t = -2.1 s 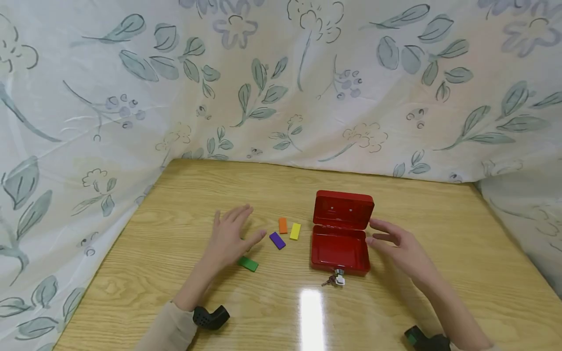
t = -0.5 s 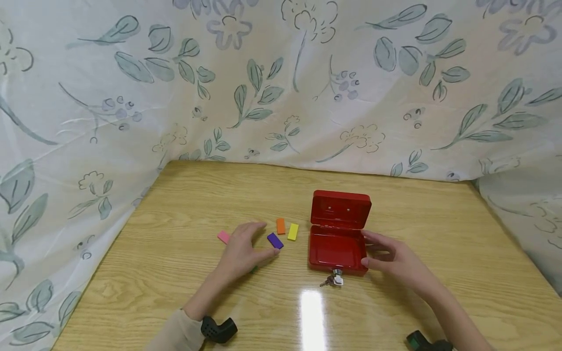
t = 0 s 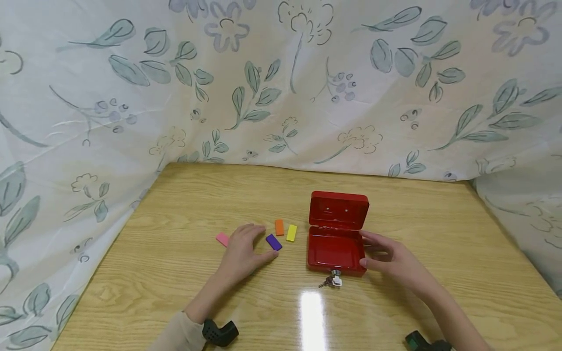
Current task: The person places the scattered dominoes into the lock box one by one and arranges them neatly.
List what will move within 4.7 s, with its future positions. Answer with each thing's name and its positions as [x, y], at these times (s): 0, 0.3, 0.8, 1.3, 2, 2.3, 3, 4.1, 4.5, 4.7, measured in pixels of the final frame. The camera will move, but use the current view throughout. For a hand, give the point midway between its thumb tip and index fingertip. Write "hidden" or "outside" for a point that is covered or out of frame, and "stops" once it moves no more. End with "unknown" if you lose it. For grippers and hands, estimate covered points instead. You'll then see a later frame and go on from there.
purple domino: [274, 242] [274, 242] [274, 242] [273, 242] [270, 240] [269, 236] [271, 235] [297, 241] [303, 239] [308, 240]
left hand: [273, 243] [274, 242] [274, 244] [274, 245] [272, 244] [272, 239] [274, 239] [299, 245] [305, 243] [310, 243]

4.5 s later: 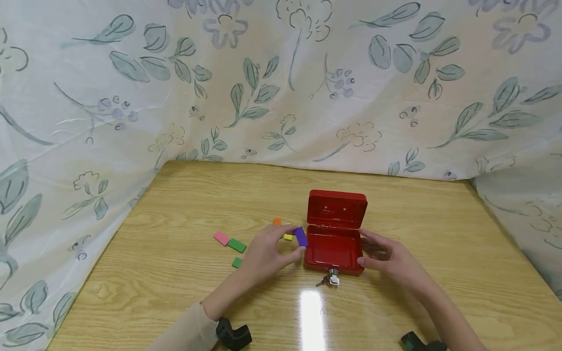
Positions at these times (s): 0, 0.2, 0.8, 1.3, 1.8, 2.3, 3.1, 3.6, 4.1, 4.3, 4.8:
purple domino: [301, 237] [306, 238] [317, 240] [329, 242] [339, 243] [345, 244] [350, 250] stops
left hand: [303, 241] [308, 241] [319, 244] [331, 244] [342, 245] [348, 247] [353, 253] stops

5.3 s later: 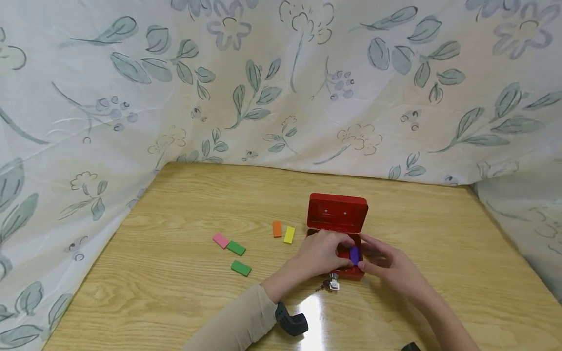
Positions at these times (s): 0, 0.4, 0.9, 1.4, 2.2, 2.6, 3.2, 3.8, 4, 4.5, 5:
left hand: [356, 255] [356, 255] [357, 255] [357, 255] [347, 246] [311, 231] [280, 220] [279, 227] stops

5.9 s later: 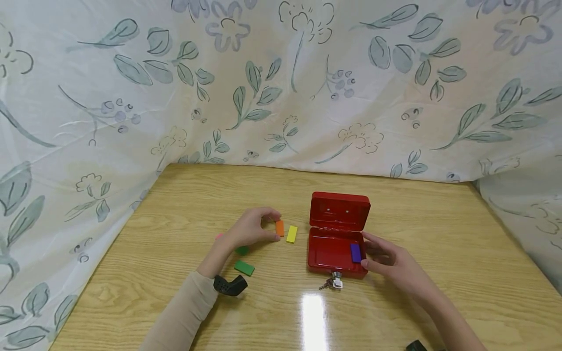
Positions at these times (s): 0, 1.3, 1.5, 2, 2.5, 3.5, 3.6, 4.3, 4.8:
orange domino: [280, 228] [281, 230] [281, 230] [281, 231] [281, 231] [283, 230] [284, 231] [288, 233] [292, 231]
left hand: [283, 229] [283, 230] [283, 231] [283, 232] [284, 232] [287, 232] [287, 232] [291, 234] [295, 233]

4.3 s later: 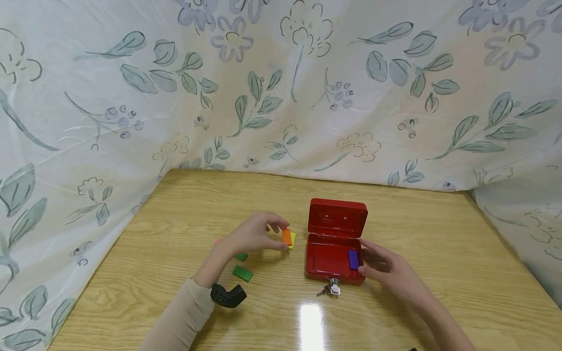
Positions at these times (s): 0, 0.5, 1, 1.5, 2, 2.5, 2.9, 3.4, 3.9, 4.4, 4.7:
orange domino: [286, 237] [290, 235] [293, 236] [294, 239] [299, 243] [301, 245] [304, 247] [309, 251] [315, 255] [318, 255] [320, 255]
left hand: [289, 238] [293, 237] [295, 238] [296, 241] [301, 246] [304, 247] [307, 249] [312, 254] [318, 259] [321, 260] [324, 259]

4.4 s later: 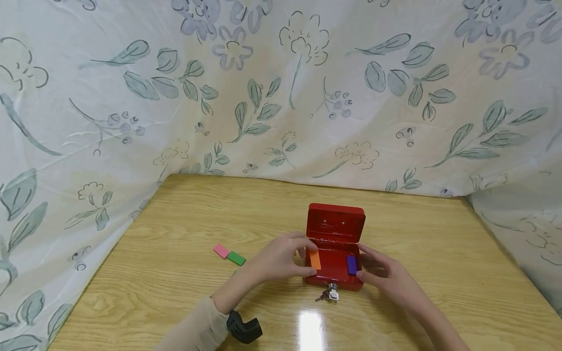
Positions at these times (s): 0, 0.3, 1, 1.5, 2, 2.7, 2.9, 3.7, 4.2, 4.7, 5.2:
orange domino: [315, 259] [318, 259] [321, 262] [328, 262] [335, 262] [342, 261] stops
left hand: [318, 264] [321, 264] [324, 266] [331, 267] [339, 266] [346, 264] stops

